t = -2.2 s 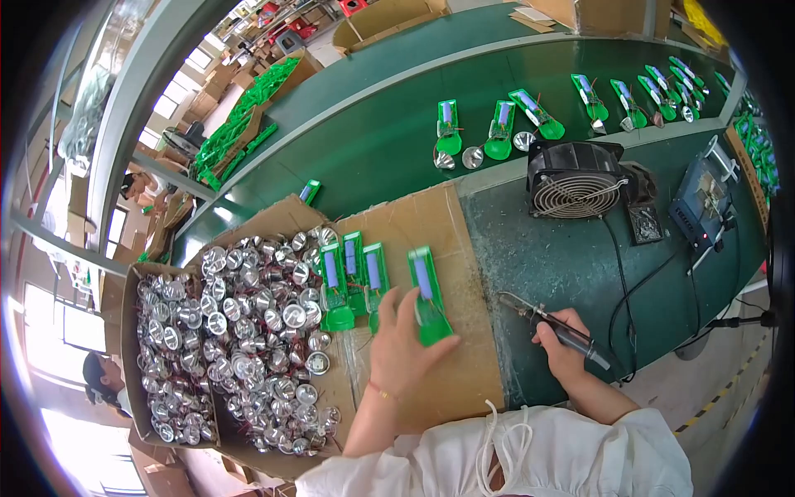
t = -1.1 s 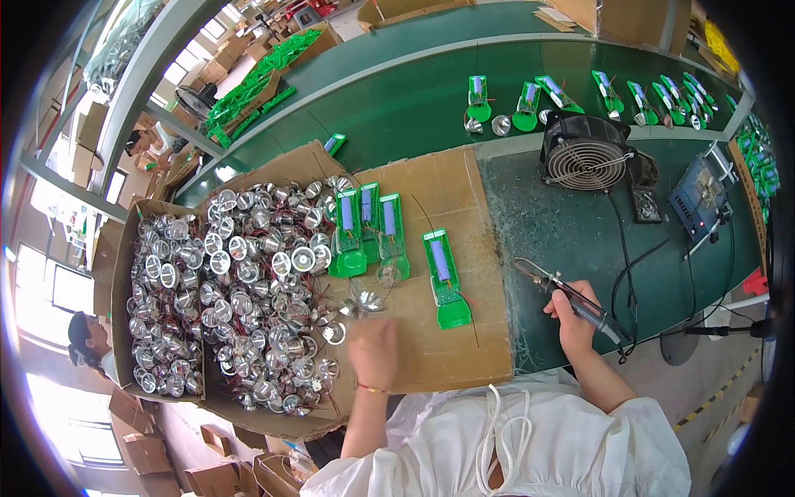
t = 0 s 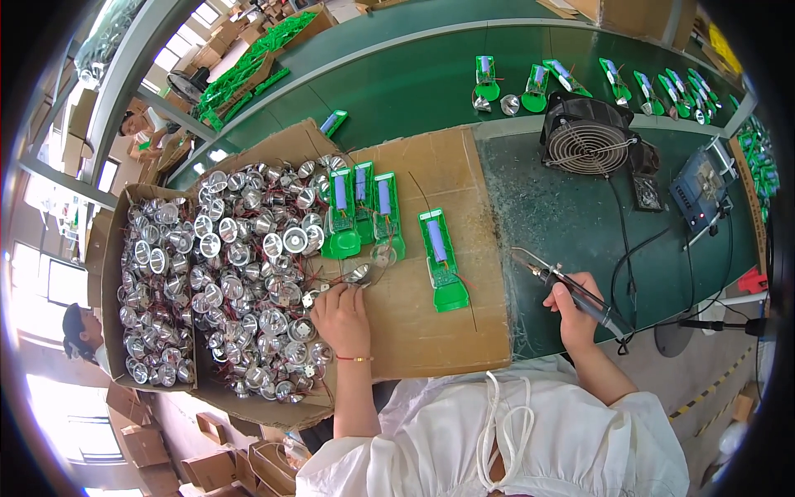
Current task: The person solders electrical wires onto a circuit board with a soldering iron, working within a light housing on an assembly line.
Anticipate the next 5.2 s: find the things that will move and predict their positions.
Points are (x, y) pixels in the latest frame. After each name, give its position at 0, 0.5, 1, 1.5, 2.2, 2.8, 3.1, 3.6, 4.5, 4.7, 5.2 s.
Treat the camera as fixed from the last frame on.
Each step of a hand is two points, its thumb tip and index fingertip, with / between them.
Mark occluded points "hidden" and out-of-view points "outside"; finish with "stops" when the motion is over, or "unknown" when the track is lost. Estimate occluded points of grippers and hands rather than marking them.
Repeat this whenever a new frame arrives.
soldering iron: (578, 293) (563, 305) (540, 311) (529, 307) (536, 302) (542, 309) (531, 312) (540, 303) (472, 283) stops
green light housing with battery: (442, 260) (442, 260) (442, 260) (442, 260) (442, 260) (442, 260) (442, 260) (442, 260) (459, 259) stops
silver reflector with wires: (387, 318) (427, 339) (422, 308) (419, 310) (420, 310) hidden hidden hidden hidden (437, 328) (437, 328)
left hand: (359, 290)/(351, 285) (431, 309)/(434, 311) (439, 296)/(435, 299) (437, 300)/(432, 304) (437, 298)/(434, 303) (451, 310)/(447, 306) (446, 297)/(439, 299) (445, 296)/(440, 299) (447, 296)/(445, 287) stops
right hand: (556, 283)/(560, 281) (536, 295)/(542, 290) (519, 312)/(526, 299) (502, 304)/(511, 299) (521, 296)/(528, 294) (524, 302)/(530, 300) (507, 306)/(515, 302) (526, 298)/(531, 293) (475, 289)/(460, 271) stops

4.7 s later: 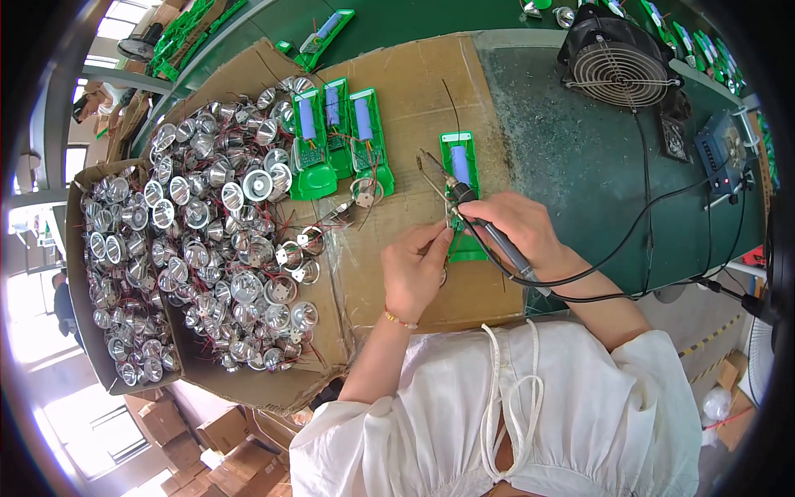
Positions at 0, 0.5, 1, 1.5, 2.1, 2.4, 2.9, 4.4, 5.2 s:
soldering iron: (482, 222) (483, 222) (484, 221) (485, 223) (592, 240) (589, 241) (591, 260) (572, 287) (554, 269)
green light housing with battery: (462, 189) (462, 189) (463, 188) (460, 190) (444, 21) (471, 9) stops
green light housing with battery: (368, 139) (368, 139) (368, 139) (368, 139) (368, 139) (380, 117) (398, 142) (464, 198) (464, 198)
silver reflector with wires: (441, 276) (440, 275) (439, 276) (454, 282) (451, 67) (440, 28) stops
silver reflector with wires: (365, 191) (365, 191) (365, 191) (365, 191) hidden hidden hidden (431, 277) (454, 279)
left hand: (447, 232)/(445, 222) (444, 232)/(443, 223) (444, 233)/(443, 225) (447, 243)/(447, 225) (430, 36)/(413, 44) (391, 144)/(375, 153) (411, 180)/(402, 193) (424, 235)/(419, 236) (449, 233)/(441, 239)
right hand: (484, 226)/(466, 205) (480, 225)/(469, 206) (478, 223)/(466, 203) (470, 226)/(467, 199) (578, 242)/(588, 221) (572, 238)/(583, 217) (575, 256)/(584, 236) (547, 287)/(558, 264) (529, 263)/(536, 251)

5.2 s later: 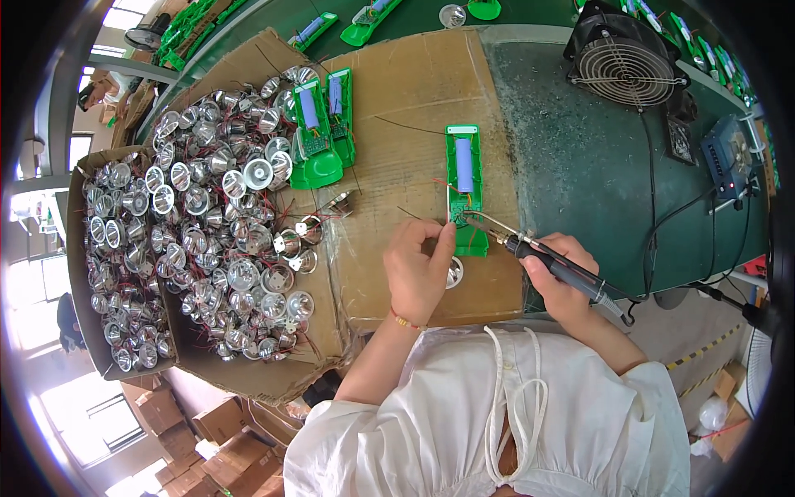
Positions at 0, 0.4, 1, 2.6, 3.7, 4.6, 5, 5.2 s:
soldering iron: (555, 266) (566, 262) (611, 224) (602, 241) (587, 264) (562, 259) (570, 261) (570, 260)
silver reflector with wires: (452, 272) (454, 271) hidden hidden (420, 255) (457, 270) stops
left hand: (449, 226)/(440, 232) (452, 226)/(445, 235) (468, 213)/(461, 223) unknown
right hand: (529, 258)/(537, 247) (550, 254)/(555, 241) (606, 224)/(602, 209) (593, 236)/(592, 223) (566, 259)/(574, 243) (536, 255)/(543, 245) (549, 255)/(553, 242) (549, 254)/(553, 243)

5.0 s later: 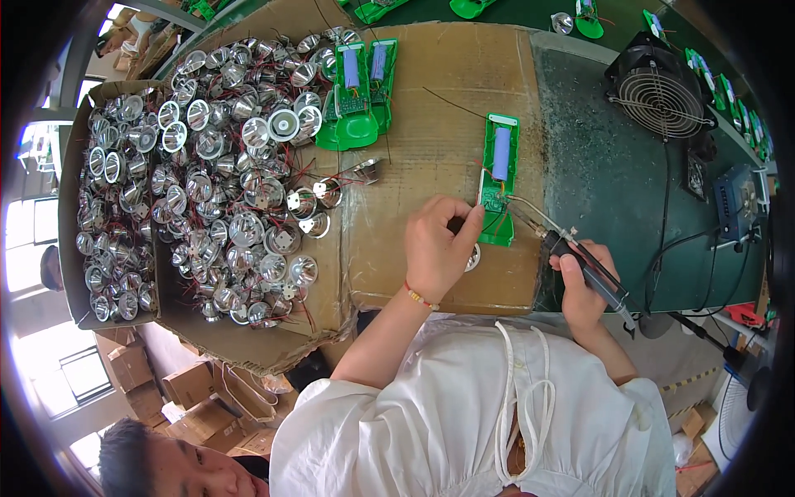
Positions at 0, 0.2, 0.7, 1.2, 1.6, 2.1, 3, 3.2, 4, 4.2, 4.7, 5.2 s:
soldering iron: (584, 266) (584, 265) (583, 269) (580, 268) (576, 270) (597, 266) (607, 268) (606, 269) (613, 251) (615, 253) (617, 260) (578, 282)
green light housing with battery: (471, 6) (471, 6) (471, 6) (471, 6) (471, 6) (471, 6) (471, 6) (496, 10) (504, 192) stops
silver reflector with wires: (472, 256) (473, 256) (474, 259) (477, 261) (476, 260) (478, 261) (583, 24) stops
silver reflector with wires: (368, 171) (368, 171) (368, 171) (368, 171) (368, 171) (368, 171) hidden hidden (392, 180) (447, 226) (452, 237) (464, 265)
left hand: (476, 209)/(467, 218) (477, 209)/(468, 218) (485, 219)/(476, 222) (490, 225)/(479, 228) (489, 226)/(479, 228) (486, 226)/(476, 227) outside (484, 14)/(477, 16) (381, 171)/(365, 188) (426, 193)/(419, 195) (464, 197)/(458, 199) (471, 225)/(464, 226)
right hand: (565, 257)/(570, 245) (565, 256)/(570, 246) (564, 260)/(570, 251) (562, 260)/(570, 251) (557, 264)/(566, 255) (579, 260)/(586, 248) (584, 250)/(598, 242) (581, 253)/(595, 244) (601, 241)/(605, 235) (599, 239)/(603, 233) (603, 248)/(608, 242) (554, 271)/(560, 261)

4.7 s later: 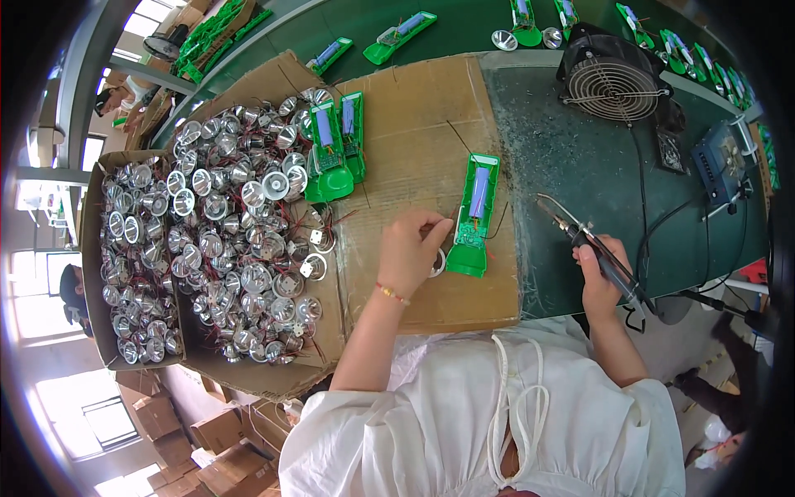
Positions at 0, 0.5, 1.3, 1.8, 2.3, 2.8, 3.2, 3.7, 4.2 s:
soldering iron: (600, 256) (558, 284) (556, 282) (559, 281) (560, 288) (559, 293) (569, 288) (592, 273) (599, 253)
green light housing with battery: (475, 215) (475, 215) (475, 215) (475, 215) (475, 215) (475, 215) (475, 215) (475, 215) (500, 52)
silver reflector with wires: (436, 262) (450, 285) (451, 285) (451, 286) (452, 283) (455, 289) (456, 288) (457, 283) (504, 99)
left hand: (443, 224)/(439, 227) (452, 249)/(447, 251) (452, 248)/(448, 253) (451, 248)/(448, 253) (450, 248)/(447, 251) (462, 253)/(459, 253) (463, 253)/(459, 254) (457, 247)/(453, 250) (478, 70)/(469, 74)
right hand: (583, 247)/(588, 240) (533, 278)/(538, 267) (533, 272)/(541, 265) (536, 274)/(544, 264) (542, 279)/(548, 271) (536, 283)/(544, 275) (550, 281)/(556, 272) (579, 277)/(591, 260) (583, 244)/(590, 239)

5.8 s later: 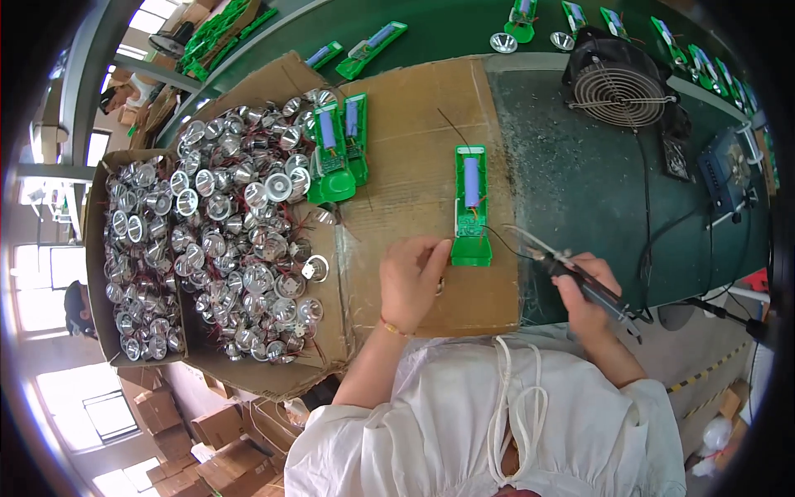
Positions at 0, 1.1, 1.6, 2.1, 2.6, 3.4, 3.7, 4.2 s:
soldering iron: (578, 278) (568, 279) (568, 280) (558, 272) (564, 270) (599, 254) (596, 260) (594, 253)
green light housing with battery: (471, 205) (471, 205) (471, 205) (471, 205) (471, 205) (481, 134) (458, 25) (458, 25)
silver reflector with wires: (439, 286) (455, 283) (454, 285) (452, 276) (450, 276) (469, 206) (427, 58) (427, 58)
left hand: (444, 246)/(438, 251) (464, 242)/(458, 246) (458, 249)/(449, 248) (462, 237)/(453, 243) (462, 238)/(453, 247) (462, 170)/(459, 178) (422, 37)/(405, 27) (341, 151)/(308, 127)
right hand: (562, 275)/(570, 264) (544, 271)/(553, 262) (546, 272)/(553, 263) (531, 262)/(539, 255) (537, 259)/(543, 253) (583, 244)/(588, 238) (577, 246)/(583, 244) (577, 238)/(582, 235)

